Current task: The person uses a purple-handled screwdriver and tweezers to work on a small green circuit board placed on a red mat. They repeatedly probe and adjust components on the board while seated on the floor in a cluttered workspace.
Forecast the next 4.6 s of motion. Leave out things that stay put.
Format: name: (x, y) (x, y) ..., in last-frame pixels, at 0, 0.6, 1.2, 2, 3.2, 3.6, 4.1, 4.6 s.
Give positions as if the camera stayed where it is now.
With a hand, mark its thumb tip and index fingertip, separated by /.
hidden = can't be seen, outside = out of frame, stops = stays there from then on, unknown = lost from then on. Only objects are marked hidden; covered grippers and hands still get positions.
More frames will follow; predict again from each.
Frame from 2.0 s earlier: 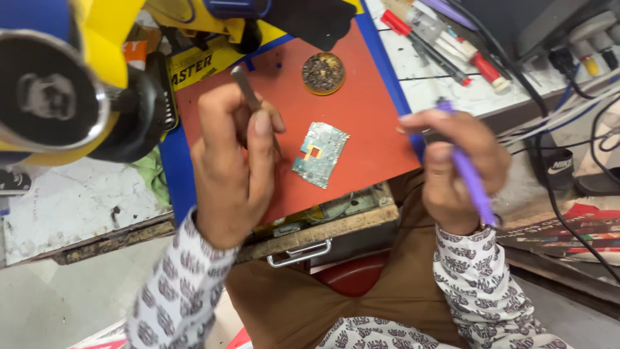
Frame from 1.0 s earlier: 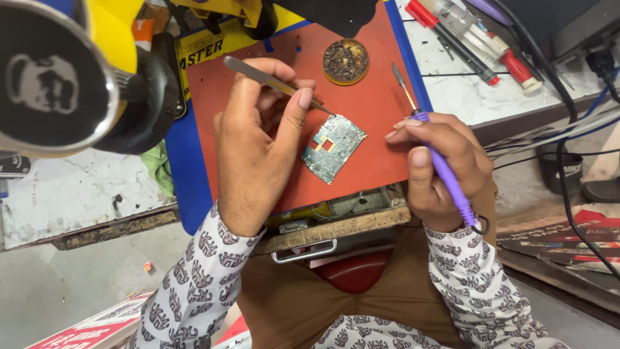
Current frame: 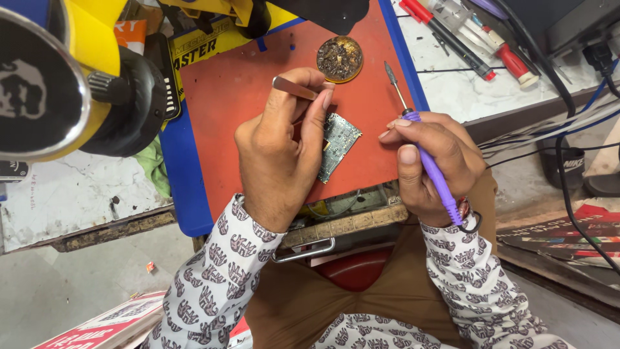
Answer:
purple-handled soldering iron: (426, 155) (419, 156) (386, 157) (405, 159) (421, 179) stops
metal tweezers: (304, 93) (259, 127) (258, 160) (258, 160) (259, 159) (259, 160) (259, 160) (262, 174)
small green circuit board: (335, 145) (335, 145) (318, 151) (324, 148) stops
left hand: (325, 94)/(318, 78) (294, 124)/(284, 111) (287, 155)/(278, 140) (287, 158)/(276, 144) (291, 158)/(280, 145) (292, 159)/(279, 146) (290, 160)/(280, 146) (291, 163)/(281, 155)
right hand: (399, 140)/(402, 120) (391, 140)/(395, 123) (348, 153)/(355, 131) (388, 157)/(390, 135) (383, 171)/(384, 157) stops

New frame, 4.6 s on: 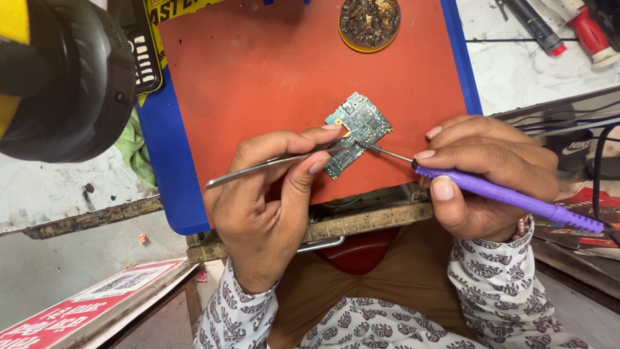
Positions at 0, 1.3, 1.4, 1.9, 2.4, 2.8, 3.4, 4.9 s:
purple-handled soldering iron: (480, 187) (489, 179) (490, 179) (431, 150) (411, 127) (403, 119) (411, 123) (542, 98)
metal tweezers: (278, 163) (268, 174) (266, 172) (230, 129) (250, 122) (269, 133) (283, 149) (294, 109)
small green circuit board: (356, 133) (356, 133) (355, 133) (348, 135) (349, 136) (344, 132) (365, 131) (368, 134)
left hand: (316, 152)/(304, 141) (316, 155)/(301, 152) (311, 153)/(295, 149) (265, 122)/(253, 107) (281, 119)/(267, 102) (295, 132)/(281, 115) (306, 144)/(294, 128) (322, 121)/(318, 104)
right hand: (433, 171)/(432, 150) (446, 159)/(442, 145) (449, 159)/(446, 140) (372, 164)/(406, 107) (347, 183)/(396, 74) (349, 178)/(386, 69) (346, 178)/(406, 71) (494, 103)/(490, 89)

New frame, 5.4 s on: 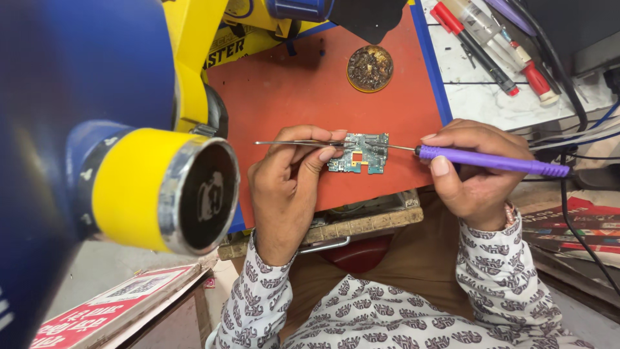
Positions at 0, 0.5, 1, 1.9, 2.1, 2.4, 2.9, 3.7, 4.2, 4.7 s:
purple-handled soldering iron: (467, 157) (463, 161) (462, 162) (459, 162) (458, 162) (457, 161) (454, 163) stops
right hand: (435, 154)/(435, 140) (430, 154)/(431, 142) (426, 153)/(428, 142) (423, 154)/(425, 143) (423, 153)/(423, 143) (421, 154)/(423, 143) (416, 153)/(418, 143) stops

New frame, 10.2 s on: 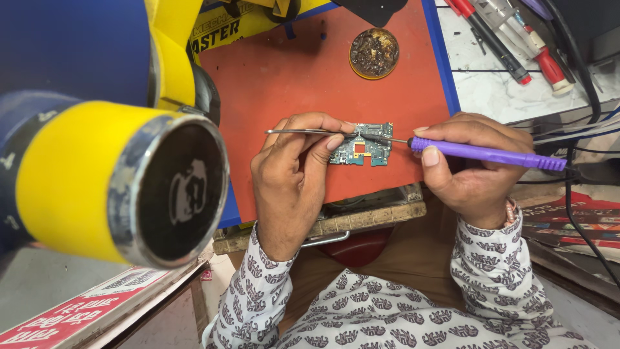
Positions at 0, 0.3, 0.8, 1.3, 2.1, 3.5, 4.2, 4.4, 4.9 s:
purple-handled soldering iron: (463, 150) (462, 150) (462, 151) (462, 151) (468, 150) (441, 134) (420, 142) (445, 118) (494, 106)
metal tweezers: (312, 131) (311, 132) (310, 133) (311, 132) (311, 132) (288, 123) (297, 122) (301, 127) (305, 130)
small green circuit board: (361, 143) (360, 144) (360, 144) (360, 144) (360, 143) (361, 156) (369, 151) (365, 142) (364, 139)
left hand: (335, 134)/(337, 126) (331, 134)/(336, 126) (332, 134)/(337, 126) (332, 135)/(336, 127) (333, 134)/(337, 126) (316, 124)/(311, 104) (321, 127)/(314, 110) (326, 132)/(322, 116) (330, 135)/(329, 128)
right hand: (427, 139)/(429, 130) (426, 139)/(428, 130) (426, 141)/(427, 130) (425, 139)/(427, 130) (428, 139)/(431, 128) (394, 148)/(415, 101) (374, 183)/(404, 103) (405, 154)/(436, 81) (464, 113)/(453, 107)

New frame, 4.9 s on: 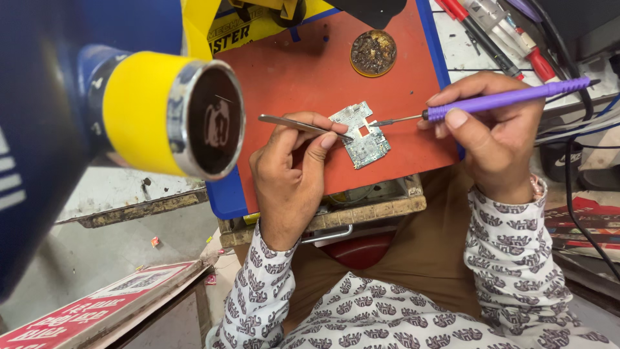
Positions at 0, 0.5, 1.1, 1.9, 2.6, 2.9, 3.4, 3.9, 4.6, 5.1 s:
purple-handled soldering iron: (480, 103) (459, 121) (455, 123) stops
right hand: (452, 110)/(443, 106) (426, 126)/(419, 122) (422, 127)/(414, 121) unknown

